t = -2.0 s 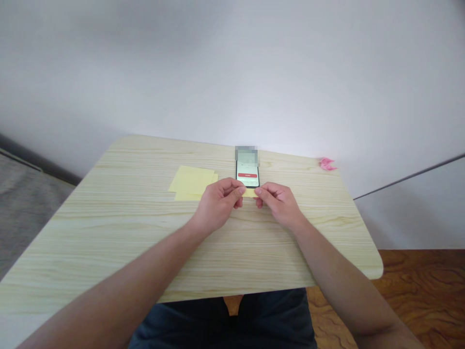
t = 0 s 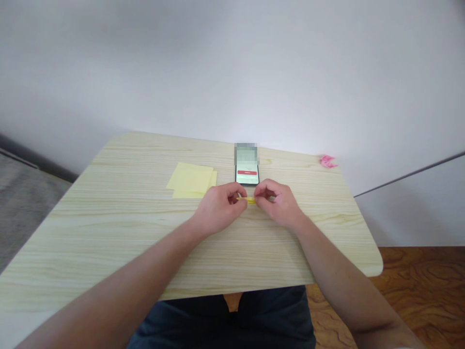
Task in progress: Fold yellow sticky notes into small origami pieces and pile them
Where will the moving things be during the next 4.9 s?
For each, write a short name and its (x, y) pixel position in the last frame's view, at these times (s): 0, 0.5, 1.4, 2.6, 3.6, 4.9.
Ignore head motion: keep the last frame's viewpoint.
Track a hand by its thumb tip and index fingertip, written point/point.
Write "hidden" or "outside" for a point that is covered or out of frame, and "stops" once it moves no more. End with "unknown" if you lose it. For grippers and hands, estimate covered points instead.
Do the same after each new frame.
small folded yellow origami piece: (250, 201) (250, 205) (249, 206) (249, 203) (330, 172) (332, 170)
right hand: (258, 199)/(256, 198) (258, 202)/(249, 204) (253, 208)/(250, 205) (255, 203)/(252, 202) (333, 172)/(333, 171) (346, 167)/(345, 164)

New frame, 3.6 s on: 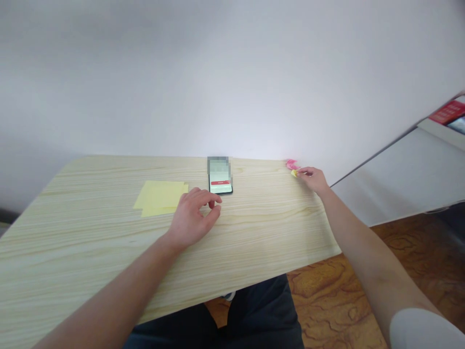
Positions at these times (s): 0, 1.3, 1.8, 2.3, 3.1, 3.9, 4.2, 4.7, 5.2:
yellow sticky note sheet: (161, 195) (161, 195) (161, 195) (165, 196) (169, 194) (221, 230) (226, 242) (226, 241) (222, 241)
left hand: (218, 205)/(222, 204) (217, 205)/(221, 202) (208, 198)/(213, 196) (177, 206)/(176, 194) (169, 200)/(174, 195) (224, 251)/(230, 250) (221, 263)/(226, 261) (211, 260)/(214, 247) (206, 260)/(215, 250)
right hand: (297, 173)/(297, 173) (305, 168)/(305, 166) (253, 184)/(251, 183) (233, 202)/(232, 202) (234, 203)/(232, 204) (243, 240)/(237, 239) (248, 254)/(245, 256) (238, 237)/(235, 234) (231, 234)/(230, 236)

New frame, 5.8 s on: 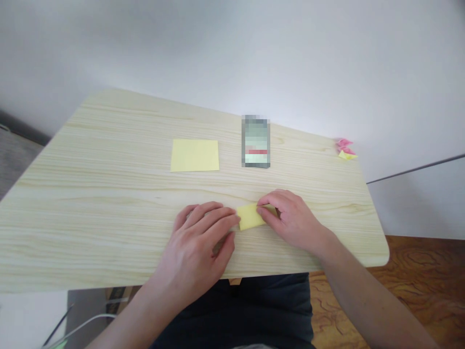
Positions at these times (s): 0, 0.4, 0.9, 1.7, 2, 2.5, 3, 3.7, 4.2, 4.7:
yellow sticky note sheet: (250, 216) (249, 214) (248, 213) (249, 213) (249, 213) (250, 211) (252, 211) (267, 199) (257, 193) (255, 198)
left hand: (231, 234)/(242, 222) (231, 236)/(245, 226) (231, 239)/(245, 226) (232, 242)/(247, 228) (232, 240)/(248, 228) (234, 239)/(248, 229) (242, 231)/(249, 225) (240, 215)/(241, 208) (242, 182)/(239, 181) (244, 192)/(241, 190)
right hand: (261, 210)/(258, 210) (261, 208)/(258, 208) (259, 207)/(257, 209) (259, 208)/(257, 209) (260, 208)/(258, 207) (267, 206)/(265, 191) (268, 207)/(268, 195) (269, 201)/(269, 191) (259, 192)/(255, 188) (257, 195)/(256, 196)

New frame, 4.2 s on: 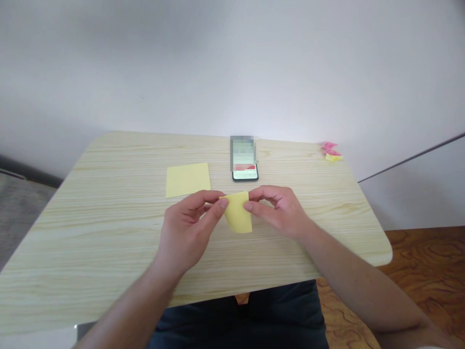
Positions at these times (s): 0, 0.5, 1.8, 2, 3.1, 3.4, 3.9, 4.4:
left hand: (229, 200)/(227, 199) (232, 209)/(231, 207) (233, 206)/(234, 207) (226, 202)/(225, 202) (227, 210)/(224, 208) (236, 218)/(232, 215) (235, 218)/(232, 215) (235, 213)/(234, 216)
right hand: (245, 207)/(243, 204) (244, 210)/(245, 211) (243, 211)/(244, 212) (240, 219)/(241, 217) (249, 211)/(248, 210) (251, 209)/(250, 207) (252, 208)/(250, 207) (246, 206)/(244, 206)

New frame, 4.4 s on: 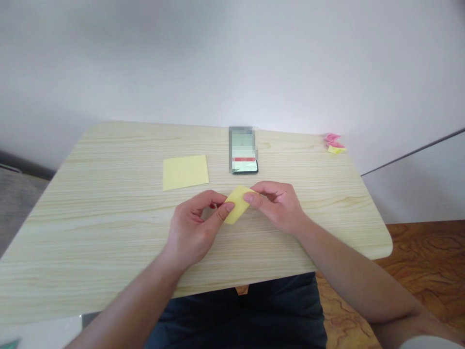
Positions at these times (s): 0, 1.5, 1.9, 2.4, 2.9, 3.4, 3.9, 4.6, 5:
yellow sticky note sheet: (238, 204) (241, 176) (241, 176) (240, 174) (244, 179) (245, 183) (246, 176) (252, 166) (245, 185)
left hand: (234, 206)/(233, 209) (239, 177)/(234, 182) (238, 175)/(234, 180) (236, 174)/(232, 179) (242, 178)/(236, 184) (243, 180)/(237, 188) (240, 177)/(238, 182) (238, 175)/(238, 181) (242, 180)/(238, 179)
right hand: (245, 200)/(242, 199) (243, 179)/(244, 185) (243, 187)/(246, 196) (241, 190)/(245, 199) (250, 177)/(251, 189) (257, 171)/(256, 190) (261, 168)/(256, 184) (256, 171)/(254, 169) (249, 182)/(247, 176)

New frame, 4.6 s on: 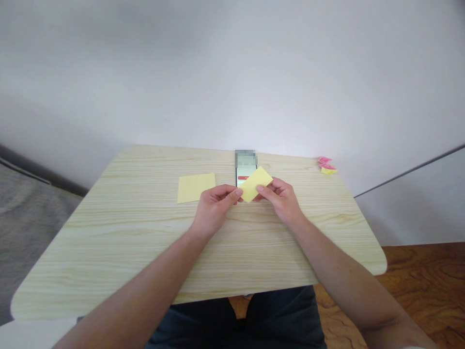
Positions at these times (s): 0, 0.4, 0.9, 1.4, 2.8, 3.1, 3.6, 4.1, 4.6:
yellow sticky note sheet: (255, 184) (248, 200) (244, 190) (245, 197) (247, 192) (246, 192) (246, 195) stops
left hand: (243, 191)/(243, 196) (247, 196)/(242, 195) (240, 193)/(235, 194) (249, 199)/(245, 200) (243, 194)/(246, 195) (242, 192)/(245, 195) (240, 195)/(241, 203) (240, 198)/(245, 205) (241, 191)/(243, 200)
right hand: (258, 189)/(256, 187) (252, 198)/(250, 192) (253, 201)/(249, 197) (254, 197)/(253, 196) (257, 198)/(255, 193) (255, 200)/(254, 195) (253, 198)/(256, 200) (254, 196)/(259, 192) (258, 196)/(257, 195)

